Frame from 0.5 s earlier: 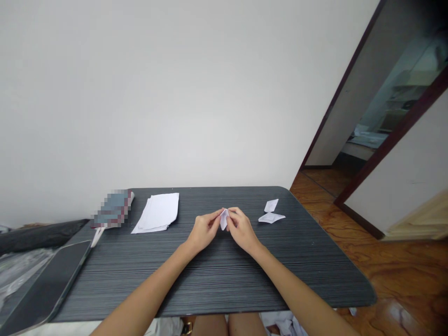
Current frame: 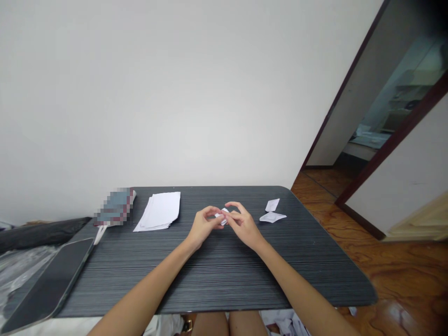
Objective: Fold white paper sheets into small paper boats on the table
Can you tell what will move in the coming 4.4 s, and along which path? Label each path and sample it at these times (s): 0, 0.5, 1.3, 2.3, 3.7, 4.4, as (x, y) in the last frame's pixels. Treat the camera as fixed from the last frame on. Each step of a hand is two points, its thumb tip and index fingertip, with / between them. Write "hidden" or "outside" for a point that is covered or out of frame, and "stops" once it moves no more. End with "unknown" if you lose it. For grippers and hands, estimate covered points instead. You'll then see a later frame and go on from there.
left hand: (223, 215)/(221, 214) (231, 225)/(232, 233) (228, 220)/(231, 236) (224, 219)/(230, 223) (222, 226)/(227, 222) (225, 227)/(228, 221)
right hand: (227, 218)/(219, 214) (226, 215)/(225, 217) (225, 215)/(224, 221) (226, 219)/(225, 218) (239, 218)/(233, 220) (233, 223)/(232, 223)

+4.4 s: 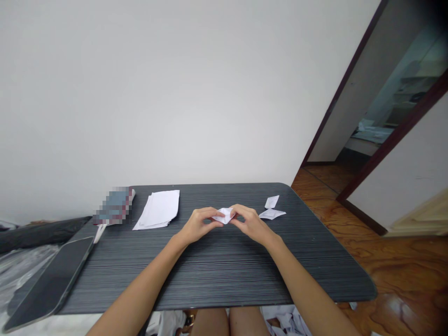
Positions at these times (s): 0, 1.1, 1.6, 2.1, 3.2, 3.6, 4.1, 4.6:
small white paper boat: (224, 216) (223, 213) (224, 215) (222, 221) (228, 210) (238, 209) (238, 209) hidden
left hand: (223, 225)/(226, 218) (221, 214)/(221, 213) (220, 212)/(223, 220) (222, 218)/(224, 225) (210, 208)/(212, 214) (169, 204)/(175, 199) (176, 219)/(181, 206) (174, 217)/(178, 208)
right hand: (231, 220)/(230, 221) (227, 213)/(237, 214) (228, 209)/(227, 215) (225, 220)/(222, 223) (239, 211)/(232, 206) (249, 204)/(243, 198) (238, 210)/(235, 210) (239, 207)/(237, 210)

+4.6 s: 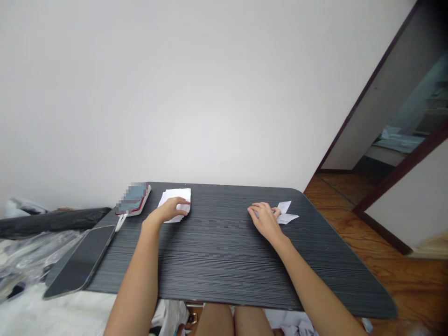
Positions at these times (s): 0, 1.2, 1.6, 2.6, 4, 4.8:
white paper sheet: (176, 203) (172, 203) (175, 203) (162, 206) (149, 209) (159, 204)
left hand: (188, 213)/(191, 205) (192, 214)/(195, 204) (190, 213)/(192, 202) (184, 209)/(186, 204) (176, 206)/(176, 210) (183, 204)/(182, 209)
right hand: (251, 209)/(248, 211) (249, 210)/(247, 212) (249, 210)/(247, 212) (244, 210)/(243, 205) (183, 207)/(183, 211) (181, 207)/(188, 204)

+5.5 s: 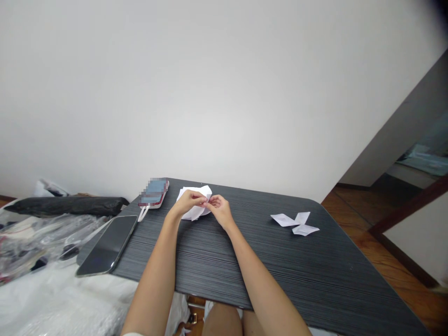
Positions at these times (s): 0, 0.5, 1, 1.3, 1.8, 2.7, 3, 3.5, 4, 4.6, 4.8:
white paper sheet: (197, 197) (197, 197) (198, 203) (196, 162) (222, 198) (253, 209) (254, 211) stops
left hand: (207, 201)/(206, 204) (207, 201)/(207, 204) (198, 191)/(198, 195) (193, 182)/(194, 182) (208, 184)/(209, 187) (252, 195)/(249, 193) (252, 197)/(250, 192) (253, 198)/(251, 195) (252, 198)/(251, 195) (249, 197)/(247, 194) (247, 196)/(246, 194)
right hand: (205, 204)/(210, 201) (205, 204)/(209, 202) (211, 205)/(209, 202) (201, 211)/(197, 208) (244, 191)/(237, 189) (267, 198)/(264, 197) (263, 200)/(261, 201) (264, 201)/(262, 202) (264, 202)/(262, 202) (265, 201)/(261, 203) (261, 204)/(257, 208)

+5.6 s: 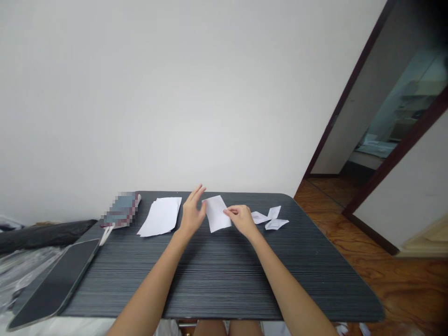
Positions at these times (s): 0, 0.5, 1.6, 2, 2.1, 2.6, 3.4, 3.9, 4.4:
white paper sheet: (217, 214) (216, 225) (225, 209) (226, 214) (226, 213) (228, 210) (229, 214) (232, 225) (223, 228)
left hand: (209, 202)/(212, 192) (212, 209)/(213, 213) (215, 206)/(215, 210) (215, 205)/(218, 212) (215, 203)/(220, 212) (219, 207)/(222, 212) (223, 213)/(224, 217) (227, 220)/(226, 227) (222, 214)/(220, 224)
right hand: (224, 211)/(222, 214) (221, 215)/(218, 219) (227, 209)/(222, 205) (231, 211)/(225, 207) (232, 212)/(225, 209) (236, 211)/(227, 208) (237, 206)/(229, 202) (227, 212)/(225, 216) (223, 214)/(221, 221)

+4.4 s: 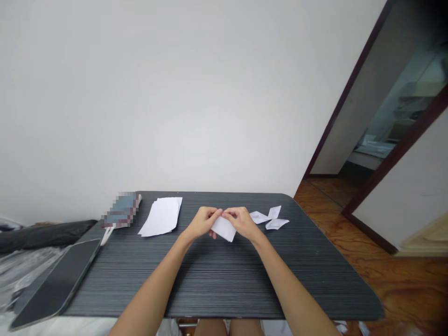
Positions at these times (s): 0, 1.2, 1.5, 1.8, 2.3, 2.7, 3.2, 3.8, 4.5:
white paper sheet: (224, 228) (229, 209) (230, 211) (228, 206) (230, 206) (229, 211) stops
left hand: (223, 213)/(221, 224) (220, 209)/(223, 202) (220, 212)/(223, 209) (219, 209)/(221, 207) (222, 211)/(226, 208) (221, 210)/(225, 207) (224, 210)/(227, 208) (224, 209)/(224, 213) (226, 211)/(225, 198)
right hand: (224, 214)/(221, 220) (235, 200)/(234, 208) (236, 200)/(234, 205) (230, 216)/(229, 200) (229, 211)/(229, 210) (231, 205)/(231, 209) (233, 206)/(237, 210) (230, 209)/(235, 193) (230, 210)/(230, 192)

